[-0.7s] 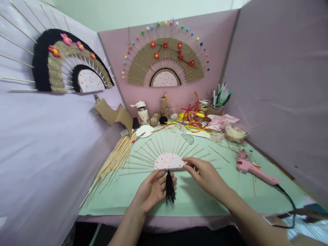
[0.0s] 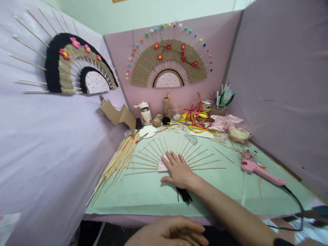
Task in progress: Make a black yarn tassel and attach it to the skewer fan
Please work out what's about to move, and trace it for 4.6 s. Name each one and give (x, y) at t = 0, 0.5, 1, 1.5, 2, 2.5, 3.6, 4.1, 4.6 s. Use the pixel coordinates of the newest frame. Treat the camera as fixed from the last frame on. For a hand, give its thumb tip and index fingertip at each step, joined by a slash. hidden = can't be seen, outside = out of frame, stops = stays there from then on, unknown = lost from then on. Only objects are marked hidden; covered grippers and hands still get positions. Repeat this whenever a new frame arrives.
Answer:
ball of jute twine: (156, 121) (156, 121) (156, 121) (156, 121) (156, 121) (154, 122) outside (211, 55) (154, 120)
left hand: outside/(204, 230) (189, 238)/(201, 219) (182, 152)/(186, 149) (181, 158)/(183, 155) (181, 159)/(183, 155) (179, 157)/(182, 153) (201, 141)/(199, 133) unknown
right hand: (160, 180)/(162, 157) (160, 180)/(162, 158) (168, 111)/(169, 111) (155, 117)/(152, 118) (167, 109)/(167, 110) (154, 125)/(153, 119) outside (215, 48)/(212, 54) (154, 110)/(150, 114)

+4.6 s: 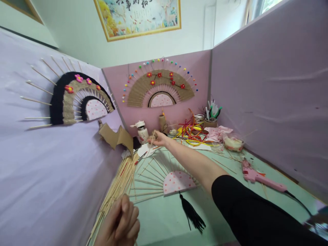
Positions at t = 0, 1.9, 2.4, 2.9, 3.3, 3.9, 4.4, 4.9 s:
ball of jute twine: (153, 139) hidden (146, 138) (155, 140) stops

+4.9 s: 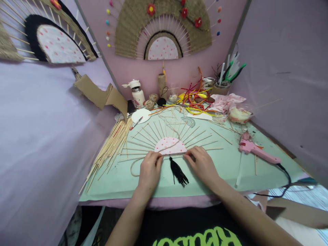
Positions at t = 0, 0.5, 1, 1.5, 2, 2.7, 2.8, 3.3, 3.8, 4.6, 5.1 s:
skewer fan with dotted pink centre and black tassel: (170, 146) (170, 146) (170, 146) (170, 146) (170, 146) (170, 136) (169, 132) (170, 121) (169, 122) (173, 119) (177, 119)
left hand: (161, 157)/(163, 158) (157, 157)/(159, 158) (156, 157)/(158, 157) (154, 157)/(156, 156) (155, 156)/(157, 154) (152, 144)/(152, 143) (150, 138)/(150, 137) (148, 123)/(148, 124) (149, 124)/(152, 121) (155, 130)/(164, 121) (152, 127)/(167, 118)
right hand: (186, 154)/(187, 158) (188, 154)/(188, 157) (188, 152)/(189, 156) (188, 151)/(189, 154) (189, 150)/(189, 154) (191, 137)/(191, 140) (192, 132)/(192, 134) (195, 113)/(196, 116) (193, 113)/(195, 117) (196, 112)/(198, 115) (208, 115)/(200, 115)

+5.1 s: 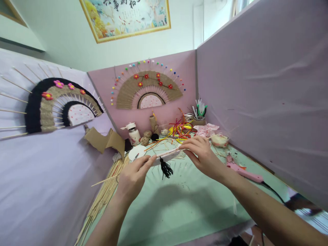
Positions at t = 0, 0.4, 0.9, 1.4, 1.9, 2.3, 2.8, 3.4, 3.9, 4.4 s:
skewer fan with dotted pink centre and black tassel: (163, 156) (161, 154) (164, 151) (164, 151) (164, 150) (164, 152) (161, 155) (168, 164) (171, 168) (171, 168)
pink hot glue gun: (240, 171) (239, 169) (237, 168) (239, 163) (242, 147) (236, 153) (199, 161) (205, 173) (211, 178) (212, 177)
left hand: (146, 165)/(156, 156) (145, 164)/(153, 155) (148, 161)/(157, 151) (148, 161)/(157, 152) (147, 161)/(157, 151) (148, 161)/(156, 152) (147, 163)/(155, 156) (155, 175)/(161, 166) (160, 180)/(164, 170) (159, 180)/(164, 170)
right hand: (184, 149)/(179, 150) (216, 151)/(210, 147) (242, 174)/(239, 167) (241, 165)/(239, 163) (239, 147)/(233, 147) (232, 155)/(227, 164) (197, 166)/(193, 173) (202, 180)/(193, 178) (208, 188)/(201, 188) (210, 187)/(205, 190)

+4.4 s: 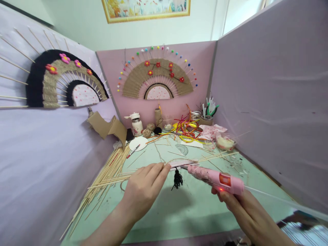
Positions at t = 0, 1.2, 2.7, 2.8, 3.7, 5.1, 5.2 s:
skewer fan with dotted pink centre and black tassel: (177, 164) (177, 164) (172, 158) (171, 158) (171, 159) (170, 154) (170, 154)
pink hot glue gun: (220, 180) (234, 178) (246, 174) (246, 174) hidden (263, 186) (263, 186)
left hand: (162, 175)/(169, 165) (157, 174)/(168, 163) (154, 167)/(163, 157) (153, 166)/(162, 156) (153, 167)/(163, 156) (150, 162)/(158, 154) (150, 163)/(158, 154)
right hand: (219, 191)/(209, 192) (229, 189)/(222, 192) unknown

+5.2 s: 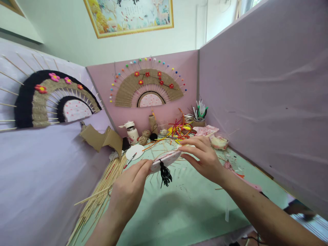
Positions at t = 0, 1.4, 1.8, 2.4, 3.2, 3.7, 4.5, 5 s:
left hand: (145, 172)/(151, 162) (148, 166)/(148, 155) (146, 157)/(152, 152) (159, 170)/(161, 153) (155, 168)/(165, 154) (155, 168)/(166, 156) stops
right hand: (183, 154)/(178, 150) (175, 150)/(169, 139) (176, 149)/(170, 139) (177, 151)/(171, 141) (180, 154)/(170, 150) (182, 157)/(173, 151) (182, 164)/(175, 150) (183, 164)/(179, 148)

